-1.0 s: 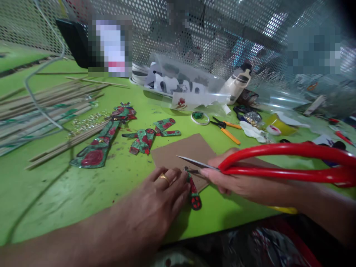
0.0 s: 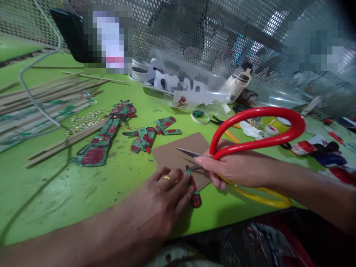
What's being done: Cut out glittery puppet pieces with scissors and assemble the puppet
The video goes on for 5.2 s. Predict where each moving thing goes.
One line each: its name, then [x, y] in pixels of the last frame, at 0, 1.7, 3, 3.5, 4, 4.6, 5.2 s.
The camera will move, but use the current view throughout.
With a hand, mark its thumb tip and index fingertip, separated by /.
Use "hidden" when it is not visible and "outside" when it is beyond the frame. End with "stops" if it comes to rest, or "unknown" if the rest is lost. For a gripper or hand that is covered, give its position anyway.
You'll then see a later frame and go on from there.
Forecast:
scissors with red and yellow handles: [228, 154] [241, 166] hidden hidden [240, 163] [222, 151] [215, 148]
small green and red puppet limb piece: [194, 191] [190, 174] stops
left hand: [185, 214]/[197, 191] [193, 213]/[194, 199] [194, 219]/[196, 186] [195, 223]/[195, 186] [196, 219]/[195, 185] [193, 217]/[194, 186] [197, 217]/[194, 190]
right hand: [195, 159]/[216, 181] [209, 172]/[230, 184] unknown

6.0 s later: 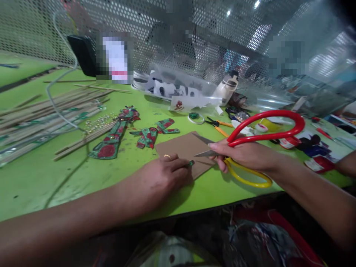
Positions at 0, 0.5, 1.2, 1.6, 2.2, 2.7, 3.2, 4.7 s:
scissors with red and yellow handles: [238, 144] [239, 156] [238, 152] [234, 151] [221, 152] [237, 152] [229, 150] [218, 141]
small green and red puppet limb piece: [190, 164] [186, 163] [186, 156] [187, 155] [184, 156] [182, 157] [185, 160] [179, 157]
left hand: [188, 181]/[192, 181] [177, 168]/[176, 171] [180, 161]/[184, 165] [186, 168]/[180, 176] unknown
right hand: [207, 144]/[221, 169] [210, 155]/[223, 180] [210, 151]/[220, 173] [206, 148]/[216, 167] [193, 150]/[205, 162] [208, 153]/[224, 171] [200, 153]/[217, 170] [194, 151]/[216, 164]

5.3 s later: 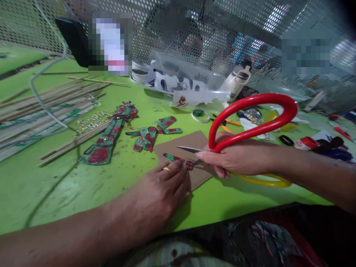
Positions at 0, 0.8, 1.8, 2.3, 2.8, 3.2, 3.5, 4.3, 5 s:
scissors with red and yellow handles: [224, 146] hidden [242, 153] [248, 155] [248, 158] [237, 157] [237, 156] [231, 156] [233, 173]
small green and red puppet limb piece: [180, 161] [180, 161] [192, 168] stops
left hand: [187, 194]/[191, 183] [187, 194]/[193, 179] [190, 187]/[190, 186] [191, 192]/[191, 184] [195, 200]/[194, 183] [196, 204]/[194, 186] [197, 204]/[194, 185] [196, 206]/[194, 187] [197, 203]/[193, 185]

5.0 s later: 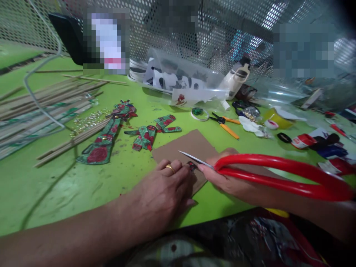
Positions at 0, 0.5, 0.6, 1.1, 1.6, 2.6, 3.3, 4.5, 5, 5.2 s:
scissors with red and yellow handles: [233, 171] [237, 183] [238, 185] [235, 173] [247, 130] [233, 130] [228, 134] [219, 147] [216, 160] [216, 160]
small green and red puppet limb piece: [191, 167] [192, 167] [192, 167] [191, 166] [190, 169] [184, 172] hidden [172, 159] [188, 163] [193, 156]
left hand: [197, 200]/[193, 183] [197, 201]/[191, 185] [196, 200]/[191, 184] [196, 200]/[190, 181] [195, 189]/[193, 181] [175, 178]/[174, 178] [95, 111]/[113, 122] [167, 154]/[180, 149] [176, 166]/[188, 161] [140, 118]/[148, 118]
right hand: [202, 167]/[221, 181] [201, 173]/[218, 186] [203, 176]/[219, 189] [203, 169]/[224, 186] [209, 125]/[212, 146] [203, 123]/[204, 143] [199, 127]/[204, 147] [213, 132]/[204, 126] [189, 145]/[189, 150] [192, 137]/[190, 144]

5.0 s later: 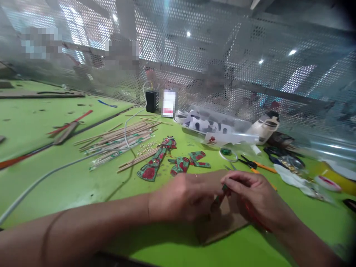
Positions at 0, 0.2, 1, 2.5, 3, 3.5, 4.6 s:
small green and red puppet limb piece: [220, 197] [224, 193] [234, 198] [232, 201] [230, 201] [231, 203] [219, 198]
large green and red puppet body: [156, 159] [156, 159] [156, 159] [153, 163] [153, 169] [159, 161] [212, 153]
left hand: [210, 196]/[221, 195] [185, 150]/[189, 151] [177, 153]/[175, 157] [174, 148]/[173, 147] [184, 153]/[183, 154] [161, 161]/[152, 159] [218, 151]/[207, 157]
right hand: [222, 180]/[221, 186] [224, 174]/[221, 181] [226, 176]/[219, 177] [225, 179]/[217, 181] [222, 180]/[214, 180] [223, 180]/[213, 179] [218, 180]/[214, 182]

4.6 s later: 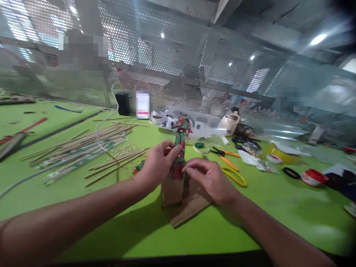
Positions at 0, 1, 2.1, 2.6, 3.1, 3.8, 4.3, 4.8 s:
small green and red puppet limb piece: [186, 185] [188, 187] [184, 183] [184, 182] [183, 182] [183, 192] [182, 193] [179, 193]
large green and red puppet body: [179, 148] [181, 158] [179, 155] [177, 157] [177, 157] [179, 161] [181, 161] [182, 161]
left hand: [184, 145]/[177, 153] [191, 177]/[188, 165] [187, 172]/[183, 168] [189, 170]/[185, 166] [187, 172]/[183, 168] [193, 181]/[185, 172] [190, 180]/[183, 165] [186, 179]/[182, 159]
right hand: [184, 170]/[182, 173] [182, 168]/[182, 164] [257, 147]/[259, 147] [259, 142]/[260, 143] unknown

